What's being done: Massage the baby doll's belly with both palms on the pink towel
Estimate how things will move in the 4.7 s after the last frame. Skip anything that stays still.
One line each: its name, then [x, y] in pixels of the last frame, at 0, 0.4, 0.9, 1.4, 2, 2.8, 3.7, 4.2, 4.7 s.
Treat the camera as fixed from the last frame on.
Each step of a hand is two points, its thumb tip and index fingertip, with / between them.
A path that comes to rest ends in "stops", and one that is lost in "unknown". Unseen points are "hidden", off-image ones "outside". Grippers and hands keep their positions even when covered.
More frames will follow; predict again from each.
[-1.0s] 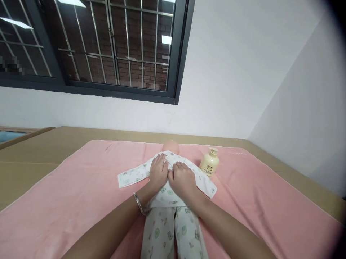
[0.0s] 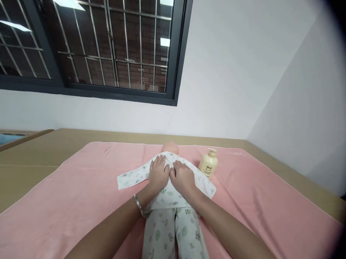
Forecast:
left hand: [166, 165]/[165, 156] [167, 165]/[169, 164] [166, 166]/[169, 163] [166, 165]/[167, 159] [167, 165]/[167, 158] [167, 165]/[168, 158] [168, 166]/[169, 168] [167, 165]/[167, 158] [167, 165]/[168, 158]
right hand: [173, 168]/[172, 167] [174, 169]/[171, 168] [176, 164]/[173, 160] [175, 164]/[174, 158] [173, 168]/[173, 168] [174, 167]/[174, 159] stops

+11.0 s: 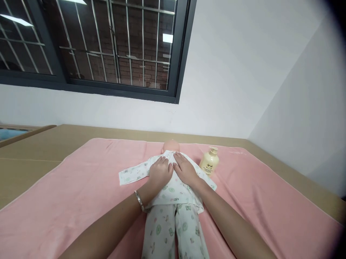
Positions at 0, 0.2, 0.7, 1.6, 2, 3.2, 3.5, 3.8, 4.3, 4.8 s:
right hand: [174, 163]/[173, 154] [174, 163]/[173, 156] [174, 167]/[172, 161] [174, 166]/[171, 163] [174, 162]/[174, 154] [174, 165]/[173, 158] [173, 166]/[172, 159] [173, 163]/[172, 155] [173, 167]/[172, 161] [175, 164]/[171, 158]

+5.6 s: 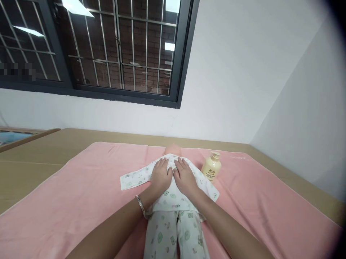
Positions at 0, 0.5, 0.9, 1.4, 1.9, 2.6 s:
left hand: [169, 167]/[169, 159] [167, 165]/[167, 157] [167, 166]/[167, 158] [173, 170]/[172, 159] [195, 145]/[208, 149] [199, 146]/[209, 151]
right hand: [176, 169]/[176, 159] [173, 172]/[172, 159] [173, 177]/[172, 164] [225, 167]/[218, 148] [225, 157]/[222, 149] [216, 155]/[211, 146]

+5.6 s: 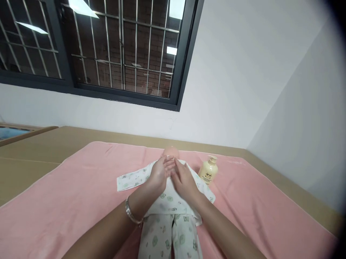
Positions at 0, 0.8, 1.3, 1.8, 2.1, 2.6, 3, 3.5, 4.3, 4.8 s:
left hand: [168, 157]/[174, 158] [167, 165]/[171, 160] [167, 168]/[169, 161] [168, 169]/[167, 161] [169, 172]/[169, 164] [167, 167]/[167, 161] [168, 167]/[167, 161] [168, 170]/[170, 164] [168, 169]/[167, 161] [168, 171]/[167, 164]
right hand: [173, 174]/[170, 161] [173, 168]/[171, 161] [171, 169]/[169, 162] [172, 175]/[174, 166] [175, 171]/[174, 164] [170, 178]/[174, 168] [171, 172]/[174, 162] [173, 173]/[174, 164] [172, 176]/[172, 167] [173, 175]/[173, 167]

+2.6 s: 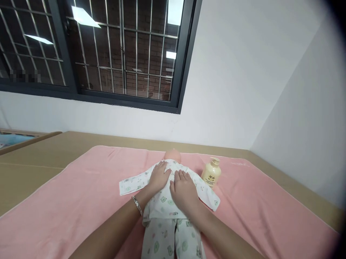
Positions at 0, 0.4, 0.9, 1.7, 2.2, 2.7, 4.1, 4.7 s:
right hand: [173, 180]/[176, 170] [174, 174]/[176, 164] [175, 175]/[176, 166] [174, 178]/[175, 169] [175, 177]/[175, 169] [175, 174]/[177, 164] stops

